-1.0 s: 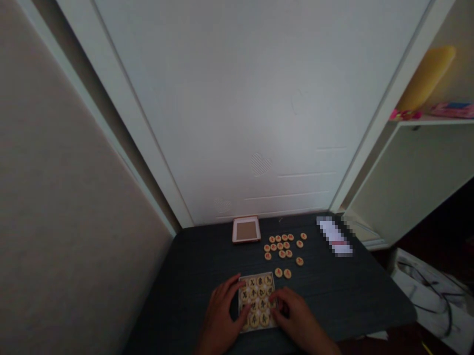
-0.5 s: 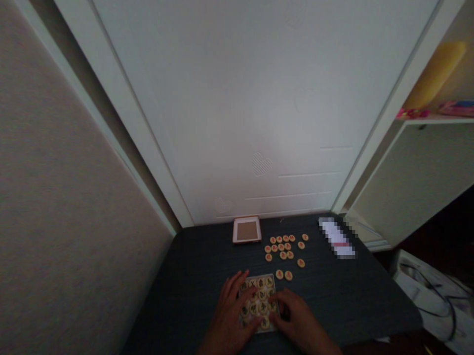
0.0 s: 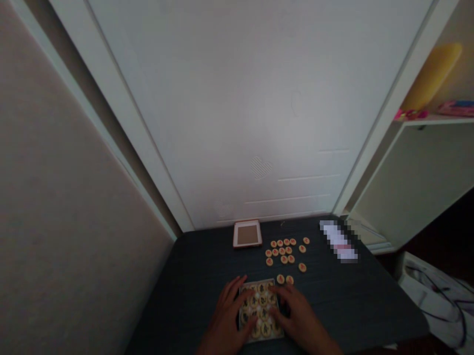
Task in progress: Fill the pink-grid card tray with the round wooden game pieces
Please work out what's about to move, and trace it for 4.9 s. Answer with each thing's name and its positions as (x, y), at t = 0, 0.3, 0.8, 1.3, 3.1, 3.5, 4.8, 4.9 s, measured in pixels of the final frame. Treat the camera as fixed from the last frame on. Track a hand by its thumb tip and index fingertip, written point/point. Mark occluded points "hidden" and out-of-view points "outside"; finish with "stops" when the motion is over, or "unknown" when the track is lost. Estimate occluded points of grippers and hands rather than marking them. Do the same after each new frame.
left hand: (251, 316)/(255, 293) (250, 316)/(255, 293) (250, 310)/(257, 296) (250, 307)/(255, 294) (242, 337)/(241, 309) (238, 313)/(239, 299) (237, 286)/(238, 280) (237, 286)/(238, 280)
right hand: (274, 310)/(269, 291) (269, 318)/(264, 292) (268, 311)/(261, 302) (270, 304)/(264, 293) (278, 332)/(274, 308) (289, 311)/(284, 306) (289, 292)/(280, 278) (288, 294)/(278, 278)

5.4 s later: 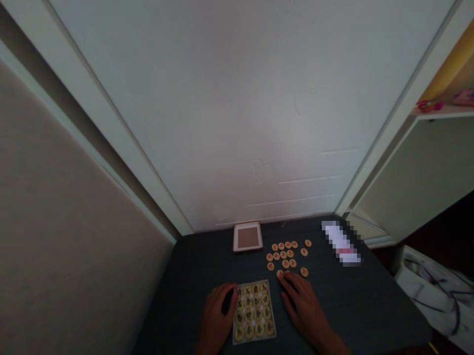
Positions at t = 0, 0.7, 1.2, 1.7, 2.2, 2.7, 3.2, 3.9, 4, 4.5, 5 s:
round wooden piece with red character: (295, 245) (295, 245) (294, 244) (272, 289) (269, 293) (260, 292) (254, 280) (245, 290) (245, 289) (243, 291) (241, 294)
left hand: (236, 295)/(237, 287) (238, 295)/(239, 288) (236, 292)/(237, 286) (272, 292)/(270, 286) (271, 298)/(271, 294) (265, 299)/(264, 293) (241, 291)/(244, 285) (240, 300)/(242, 289) stops
right hand: (287, 295)/(279, 278) (295, 239)/(295, 232) (293, 248)/(292, 239) (275, 301)/(268, 289) (269, 299)/(267, 292) (263, 294)/(261, 293) (254, 285)/(255, 282) (246, 291)/(245, 290) (246, 291)/(245, 290) (244, 292)/(242, 293) (276, 282)/(273, 285)

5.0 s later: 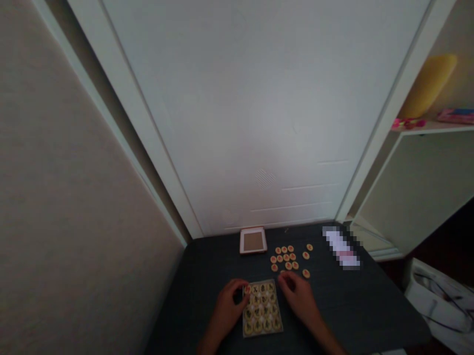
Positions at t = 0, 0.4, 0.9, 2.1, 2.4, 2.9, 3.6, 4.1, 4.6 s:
left hand: (249, 293)/(251, 286) (248, 293)/(249, 286) (248, 292)/(248, 284) (248, 291)/(248, 285) (249, 291)/(248, 284) (249, 293)/(249, 284) (248, 293)/(247, 284) (243, 287)/(242, 284) (263, 282)/(265, 283)
right hand: (279, 278)/(277, 281) (292, 288)/(289, 290) (291, 289)/(288, 293) (306, 274)/(304, 269) (306, 275)/(304, 270) (306, 278)/(304, 272) (304, 284)/(301, 276) stops

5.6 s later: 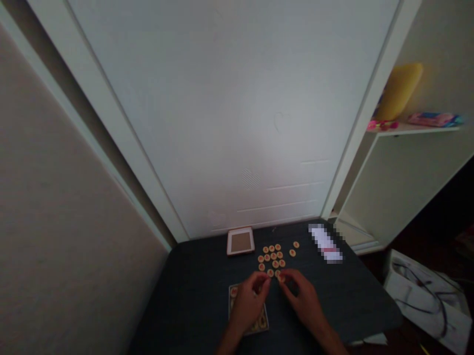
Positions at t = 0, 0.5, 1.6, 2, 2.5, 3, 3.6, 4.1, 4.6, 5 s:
round wooden piece with red character: (281, 279) (278, 286) (278, 286) (286, 282) (285, 278) (286, 276) (280, 282) (275, 285) (261, 285) (283, 282)
left hand: (270, 280)/(272, 279) (280, 282)/(279, 281) (276, 286)/(277, 281) (246, 272)/(246, 271) (247, 275)/(247, 274) (266, 277)/(269, 273) (265, 295)/(267, 289) (236, 289)/(238, 285) (247, 300)/(250, 293) (246, 293)/(249, 289)
right hand: (284, 283)/(281, 275) (279, 292)/(276, 281) (279, 291)/(275, 285) (287, 285)/(284, 282) (286, 280)/(285, 279) (288, 276)/(288, 274) (281, 280)/(279, 278) (274, 286)/(274, 283) (260, 292)/(261, 285) (282, 282)/(281, 281)

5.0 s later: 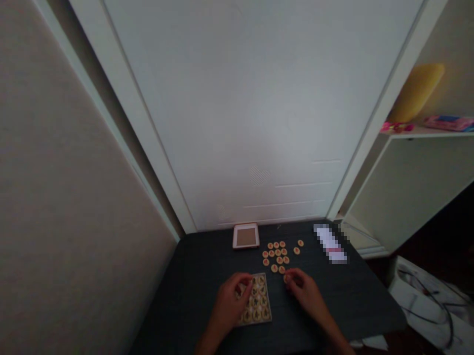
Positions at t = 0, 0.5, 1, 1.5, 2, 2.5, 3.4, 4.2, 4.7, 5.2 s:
round wooden piece with red character: (270, 246) (270, 246) (270, 246) (270, 246) (270, 246) (270, 246) (271, 243) (254, 268) (240, 295) (239, 295)
left hand: (252, 285)/(254, 281) (260, 272)/(264, 269) (265, 255)/(267, 250) (264, 258)/(267, 252) (255, 257)/(258, 252) (264, 258)/(267, 253) (276, 241)/(275, 236) (257, 271)/(258, 266) (235, 292)/(235, 295) (236, 294)/(236, 295)
right hand: (286, 277)/(285, 277) (295, 270)/(294, 270) (298, 250)/(295, 246) (289, 246)/(286, 244) (283, 273)/(280, 272) (287, 242)/(282, 239) (302, 256)/(299, 256) (256, 268)/(258, 268) (243, 295)/(242, 296) (245, 289)/(241, 291)

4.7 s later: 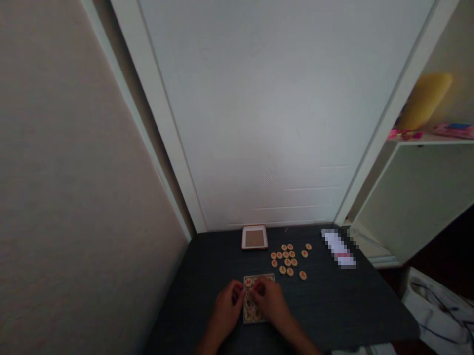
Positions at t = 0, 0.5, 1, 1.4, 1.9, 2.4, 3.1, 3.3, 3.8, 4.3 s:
left hand: (246, 288)/(245, 291) (246, 290)/(246, 292) (246, 285)/(246, 288) (261, 265)/(262, 267) (247, 272)/(247, 270) (246, 287)/(248, 280) (247, 278)/(248, 272) (246, 280)/(248, 275) (263, 267)/(267, 266) (252, 267)/(254, 269)
right hand: (253, 292)/(252, 293) (255, 287)/(251, 288) (261, 280)/(256, 280) (307, 259)/(305, 256) (311, 248)/(309, 245) (312, 249)/(311, 246) (309, 245)/(307, 243) (308, 245)/(307, 242) (314, 248)/(309, 244) (308, 246)/(306, 245)

